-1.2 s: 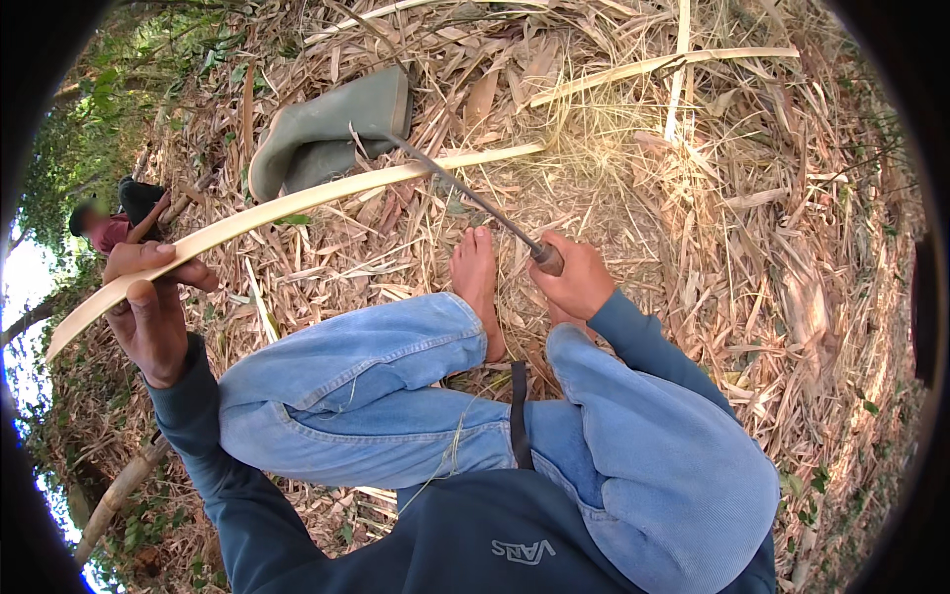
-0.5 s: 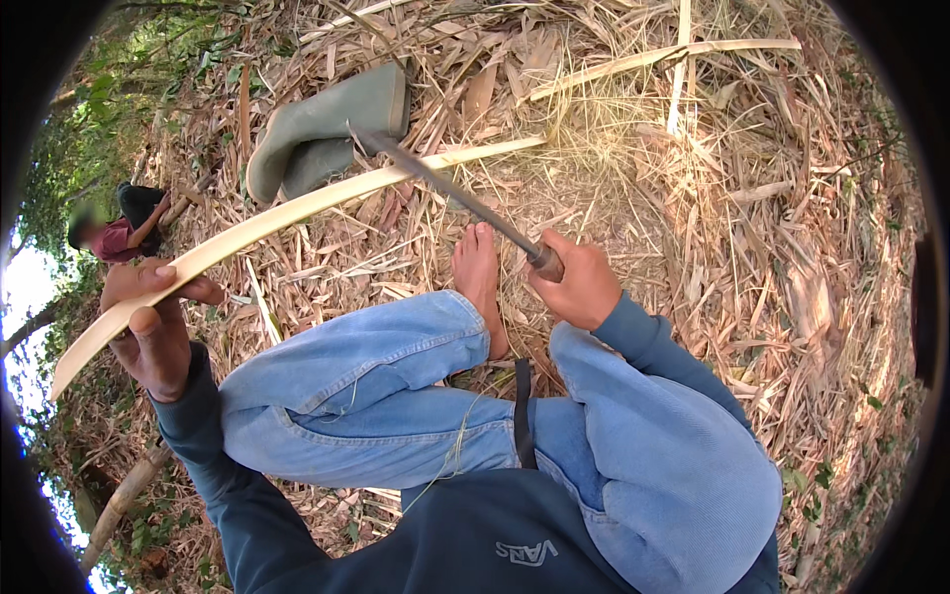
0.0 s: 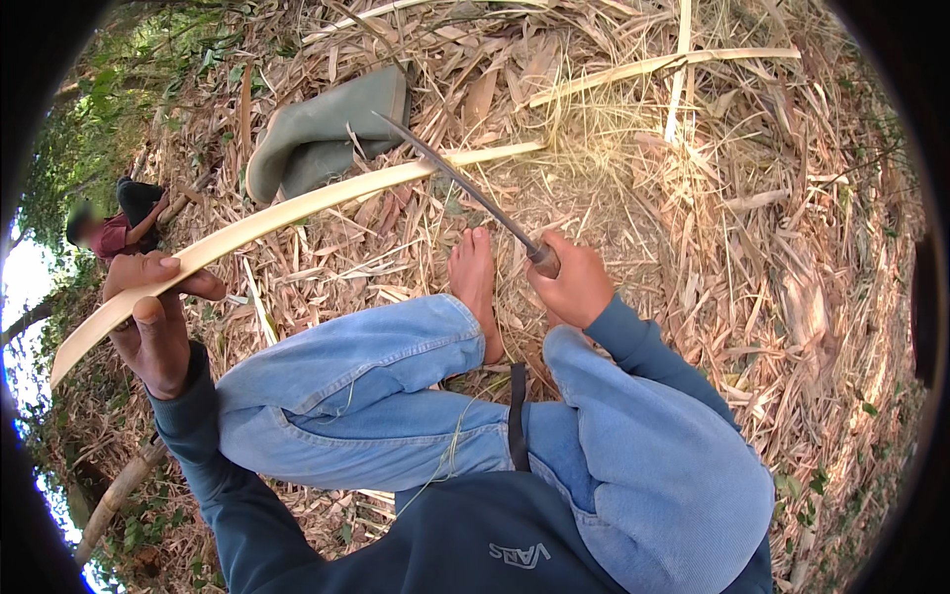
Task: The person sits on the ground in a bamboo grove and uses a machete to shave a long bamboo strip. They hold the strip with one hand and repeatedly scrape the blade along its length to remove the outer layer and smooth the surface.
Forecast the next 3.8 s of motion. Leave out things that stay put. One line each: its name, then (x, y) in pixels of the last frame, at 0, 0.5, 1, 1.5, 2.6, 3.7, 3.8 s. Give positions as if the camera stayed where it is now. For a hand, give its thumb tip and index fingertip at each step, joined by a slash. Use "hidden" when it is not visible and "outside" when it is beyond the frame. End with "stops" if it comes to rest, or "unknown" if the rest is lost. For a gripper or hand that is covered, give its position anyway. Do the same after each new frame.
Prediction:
long bamboo strip: (282, 214) (282, 220) (280, 214) (270, 201) (258, 183) (265, 187) (257, 193)
machete with wooden handle: (475, 192) (483, 189) (478, 194) (537, 185) (565, 176) (561, 181) (557, 182)
left hand: (137, 319)/(163, 264) (143, 320)/(165, 269) (132, 309)/(160, 259) (120, 287)/(153, 245) (111, 240)/(145, 220) (118, 253)/(150, 229) (118, 254)/(149, 234)
right hand: (532, 265)/(544, 252) (535, 263)/(542, 250) (545, 259)/(550, 245) (570, 240)/(573, 236) (593, 228)/(598, 225) stops

